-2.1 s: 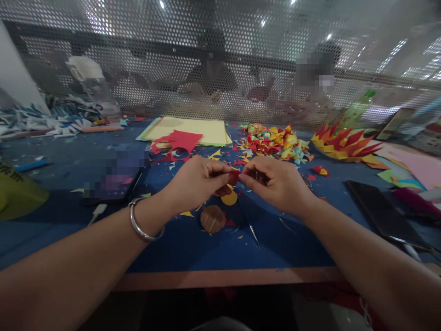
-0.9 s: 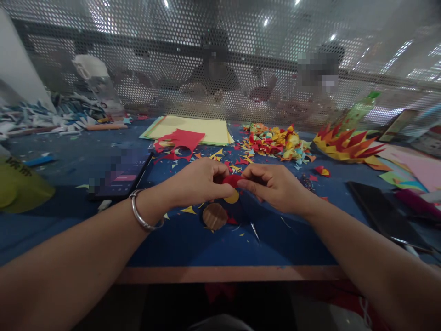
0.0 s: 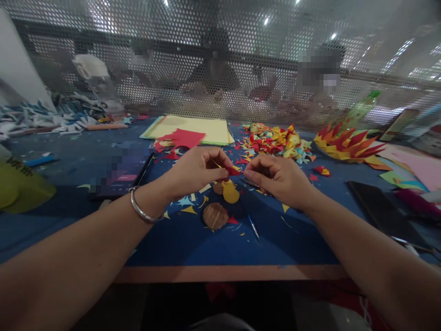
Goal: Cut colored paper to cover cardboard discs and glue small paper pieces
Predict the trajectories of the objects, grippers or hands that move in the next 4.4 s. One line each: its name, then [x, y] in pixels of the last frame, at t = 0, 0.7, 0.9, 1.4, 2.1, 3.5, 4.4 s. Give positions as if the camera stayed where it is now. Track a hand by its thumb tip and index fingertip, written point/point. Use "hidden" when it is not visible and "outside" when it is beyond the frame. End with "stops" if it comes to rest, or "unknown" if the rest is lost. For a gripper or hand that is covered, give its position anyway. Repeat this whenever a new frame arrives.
small red paper circle: [233, 172] [236, 173] [235, 169] [244, 166] [242, 168] [242, 169] [238, 173]
left hand: [232, 175]/[232, 171] [238, 165]/[229, 143] [239, 170]/[230, 148] [247, 169]/[232, 143] [245, 170]/[231, 141] [243, 169]/[236, 141] [246, 183]/[244, 158]

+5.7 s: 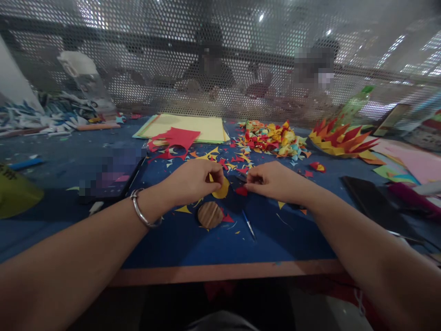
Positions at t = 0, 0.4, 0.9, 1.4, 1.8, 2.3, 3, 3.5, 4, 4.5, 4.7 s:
small yellow paper circle: [220, 188] [226, 178] [231, 171] [233, 171] [233, 171] [234, 169] [232, 178] [234, 179] [236, 177] [232, 165] [234, 161]
left hand: [218, 185]/[221, 187] [227, 174]/[224, 173] [233, 176]/[232, 169] [243, 180]/[238, 176] [240, 180]/[236, 177] [236, 175]/[232, 175] [229, 185]/[225, 186] [232, 185]/[234, 172] [235, 186]/[234, 176] [232, 164]/[231, 168] [234, 161]/[233, 165]
right hand: [248, 186]/[253, 190] [241, 178]/[238, 173] [240, 178]/[237, 180] [240, 174]/[243, 178] [239, 175]/[244, 179] [237, 175]/[242, 176] [238, 184]/[242, 186] [238, 185]/[244, 187] [244, 183]/[245, 185] [243, 172]/[241, 171] [241, 172]/[238, 169]

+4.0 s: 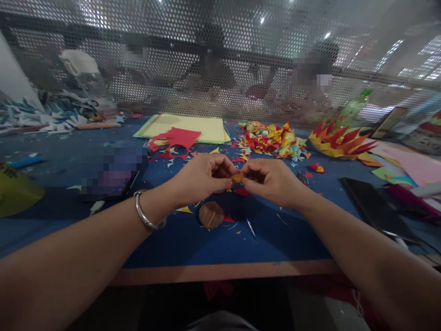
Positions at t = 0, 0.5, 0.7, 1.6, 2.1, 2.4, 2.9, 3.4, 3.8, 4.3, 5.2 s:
small yellow paper circle: [237, 177] [233, 166] [235, 161] [235, 169] [235, 165] [235, 165] [234, 166] [234, 169] [235, 167] [235, 166] [235, 171]
left hand: [236, 186]/[235, 177] [233, 165]/[232, 169] [235, 161]/[234, 165] [236, 165]/[235, 159] [244, 173]/[237, 148] [243, 173]/[235, 144] [240, 172]/[233, 144] [237, 176]/[236, 149] [239, 173]/[235, 156] [243, 174]/[233, 157] [237, 172]/[236, 160]
right hand: [245, 183]/[245, 185] [244, 172]/[242, 171] [243, 172]/[239, 169] [239, 177]/[235, 177] [238, 171]/[241, 172] [236, 172]/[241, 172] [237, 172]/[241, 169] [237, 173]/[241, 173] [236, 168]/[244, 169] [236, 167]/[244, 169] [237, 172]/[243, 175]

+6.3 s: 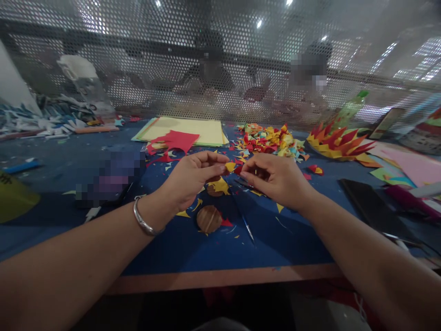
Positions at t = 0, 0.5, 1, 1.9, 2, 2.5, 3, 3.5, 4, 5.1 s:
small red paper circle: [238, 169] [234, 172] [234, 171] [231, 171] [231, 171] [234, 176] [231, 180] [231, 178] [231, 172] hidden
small yellow paper circle: [230, 167] [234, 166] [234, 167] [232, 168] [232, 168] [235, 170] [232, 173] [233, 173] [234, 173] [221, 161]
left hand: [231, 167]/[228, 162] [238, 169]/[233, 163] [238, 173]/[234, 166] [231, 168]/[223, 153] [232, 169]/[223, 152] [237, 173]/[228, 152] [234, 177]/[225, 161] [237, 176]/[225, 159] [237, 177]/[228, 160] [224, 165]/[215, 161]
right hand: [243, 175]/[244, 178] [236, 173]/[240, 175] [238, 173]/[242, 174] [238, 175]/[236, 177] [239, 173]/[238, 176] [235, 173]/[243, 174] [235, 176]/[242, 179] [233, 175]/[241, 177] [234, 174]/[243, 179] [254, 180]/[260, 182]

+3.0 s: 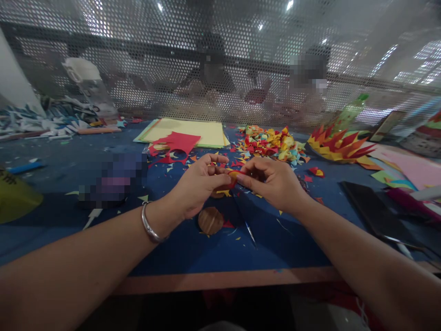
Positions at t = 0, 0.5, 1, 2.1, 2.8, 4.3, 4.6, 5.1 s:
small yellow paper circle: [234, 175] [235, 174] [236, 174] [223, 163] [222, 161] [229, 168] stops
blue hot glue gun: hidden hidden hidden [308, 205] [308, 205] [335, 187] [332, 188] [331, 188]
left hand: [236, 178]/[227, 162] [239, 178]/[227, 161] [239, 179]/[230, 162] [226, 166]/[217, 163] [224, 166]/[221, 158] [229, 172]/[222, 165] [229, 172]/[225, 163] [229, 177]/[226, 167]
right hand: [237, 178]/[243, 181] [235, 177]/[243, 179] [235, 176]/[245, 181] [255, 182]/[261, 184] [281, 170]/[284, 174] [334, 190]/[336, 199] [328, 191]/[329, 206] [327, 192]/[324, 204]

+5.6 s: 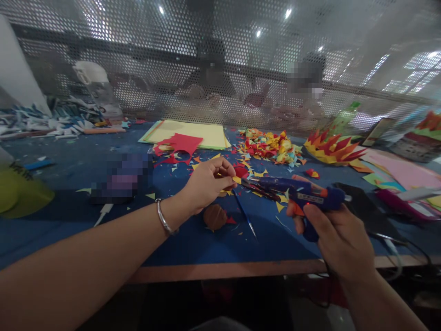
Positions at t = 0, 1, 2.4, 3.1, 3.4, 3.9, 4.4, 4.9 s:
blue hot glue gun: [307, 195] [289, 195] [288, 198] [289, 200] [290, 200] [295, 198] [307, 183] [294, 185]
left hand: [237, 180]/[232, 176] [237, 185]/[236, 180] [239, 185]/[237, 180] [240, 186]/[237, 181] [239, 186]/[237, 179] [243, 182]/[240, 171] [237, 177]/[232, 171] [238, 180]/[232, 172]
right hand: [303, 203]/[289, 212] [285, 208]/[284, 225] [284, 211]/[276, 206] [285, 212]/[278, 189] [285, 212]/[279, 191] [289, 210]/[281, 194] [300, 194]/[296, 185] [291, 191]/[291, 172]

